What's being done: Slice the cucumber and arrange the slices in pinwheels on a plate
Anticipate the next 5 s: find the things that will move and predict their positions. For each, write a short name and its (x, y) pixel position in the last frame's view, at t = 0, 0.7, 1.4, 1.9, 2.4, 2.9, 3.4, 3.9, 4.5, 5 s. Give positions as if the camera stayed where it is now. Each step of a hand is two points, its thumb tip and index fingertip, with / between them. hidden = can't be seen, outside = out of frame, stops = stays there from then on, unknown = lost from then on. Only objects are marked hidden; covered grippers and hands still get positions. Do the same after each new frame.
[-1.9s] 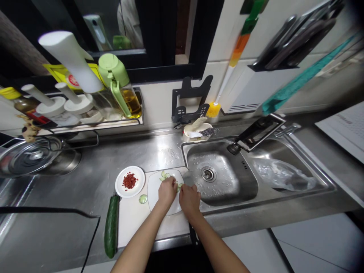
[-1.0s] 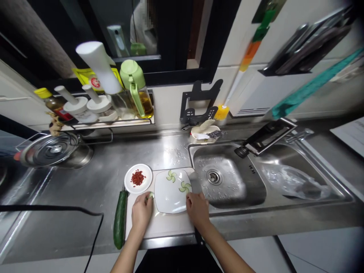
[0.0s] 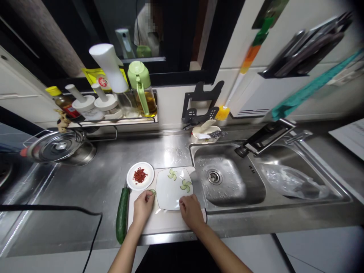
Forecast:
thin cucumber slice: (153, 193) (169, 197) (174, 199) (174, 201) (174, 202) (173, 201) (173, 201) (173, 199) (174, 202) (174, 202)
left hand: (152, 195)/(152, 196) (166, 192)/(167, 197) (171, 196)/(172, 195) (171, 196)/(173, 197) (169, 196)/(172, 194) (165, 207)/(176, 197) (165, 208)/(176, 197) (163, 205)/(171, 195) (149, 196)/(151, 190) (152, 196)/(152, 196)
right hand: (182, 203)/(180, 204) (175, 196)/(172, 199) (181, 202)/(179, 202) (180, 202)/(178, 202) (180, 207)/(177, 207) (179, 216)/(173, 206) (178, 217)/(173, 207) (180, 215)/(174, 207) (181, 216)/(176, 209) (182, 211)/(176, 208)

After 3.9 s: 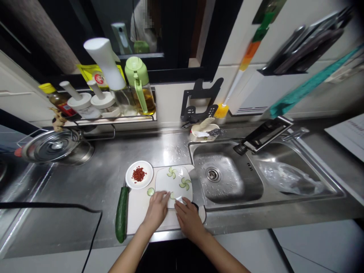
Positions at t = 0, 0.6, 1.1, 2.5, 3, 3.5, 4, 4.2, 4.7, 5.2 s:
thin cucumber slice: (150, 191) (151, 191) (153, 193) (172, 198) stops
left hand: (162, 203)/(170, 193) (149, 194)/(150, 188) (152, 194)/(152, 194) (169, 198)/(170, 197) (168, 200)/(171, 199) (169, 201)/(171, 201) (169, 202)/(170, 202) (169, 202)/(171, 203) (169, 202)/(171, 203) (149, 194)/(149, 191)
right hand: (179, 213)/(174, 205) (181, 214)/(175, 207) (182, 209)/(176, 206) (178, 193)/(176, 195) (176, 192)/(176, 196) (176, 193)/(176, 196) (176, 194)/(177, 195) (180, 196)/(179, 197) (181, 202)/(177, 200) (182, 202)/(179, 201)

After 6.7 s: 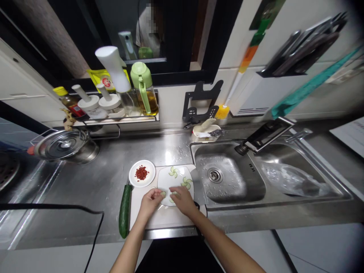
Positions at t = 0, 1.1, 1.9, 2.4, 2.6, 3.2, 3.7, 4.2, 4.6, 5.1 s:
thin cucumber slice: (163, 194) (166, 192) (163, 184) stops
thin cucumber slice: hidden (153, 190) hidden hidden hidden hidden hidden (152, 190) (155, 190) (164, 197)
left hand: (165, 194)/(162, 193) (165, 189)/(165, 190) (158, 186)/(160, 185) (158, 189)/(160, 184) (160, 194)/(163, 186) (162, 195)/(163, 186) (162, 195)/(162, 186) (151, 192)/(149, 187) (151, 191)/(152, 190) (162, 198)/(161, 199)
right hand: (172, 194)/(169, 191) (171, 192)/(168, 194) (169, 180)/(167, 183) (170, 184)/(168, 185) (170, 190)/(166, 186) (170, 190)/(167, 185) (170, 190)/(166, 186) (174, 193)/(170, 189) (175, 198)/(171, 194) (168, 196)/(165, 194)

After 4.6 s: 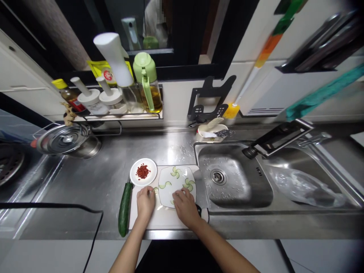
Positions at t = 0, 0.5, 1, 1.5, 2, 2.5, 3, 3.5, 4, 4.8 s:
thin cucumber slice: (155, 190) (165, 199) (166, 196) (167, 185) stops
left hand: (152, 191)/(153, 190) (162, 199)/(162, 201) (165, 191)/(165, 194) (164, 185)/(163, 184) (162, 182)/(164, 184) (162, 181)/(163, 184) (162, 181)/(163, 179) (162, 181)/(164, 183) (138, 180)/(140, 179) (139, 180)/(141, 181)
right hand: (176, 200)/(172, 196) (169, 198)/(165, 196) (169, 197)/(167, 198) (171, 189)/(169, 189) (171, 186)/(169, 187) (171, 186)/(169, 186) (170, 186)/(168, 186) (169, 187)/(168, 187) (176, 193)/(175, 195) (178, 197)/(176, 199)

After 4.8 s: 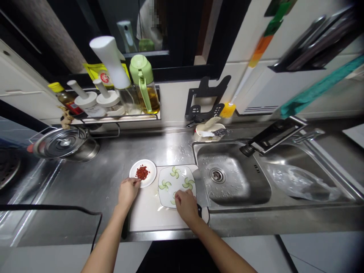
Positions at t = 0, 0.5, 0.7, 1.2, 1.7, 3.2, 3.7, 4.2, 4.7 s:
left hand: (139, 181)/(141, 182) (163, 187)/(164, 187) (163, 187)/(164, 187) (163, 187)/(164, 187) (163, 188)/(164, 188) (134, 178)/(135, 176) (133, 180)/(134, 180) (169, 173)/(171, 174) (173, 173)/(175, 174)
right hand: (178, 197)/(176, 199) (173, 192)/(171, 192) (172, 190)/(169, 187) (170, 189)/(165, 186) (170, 190)/(165, 186) (175, 195)/(170, 193) (176, 194)/(171, 193) (180, 182)/(177, 178) (180, 178)/(177, 172)

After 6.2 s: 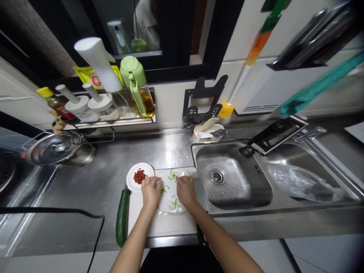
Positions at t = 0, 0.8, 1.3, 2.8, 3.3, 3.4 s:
left hand: (158, 181)/(159, 179) (132, 179)/(133, 177) (131, 181)/(132, 179) (186, 189)/(187, 191) stops
right hand: (179, 183)/(175, 177) (176, 193)/(172, 189) (175, 194)/(171, 191) (193, 193)/(188, 187) stops

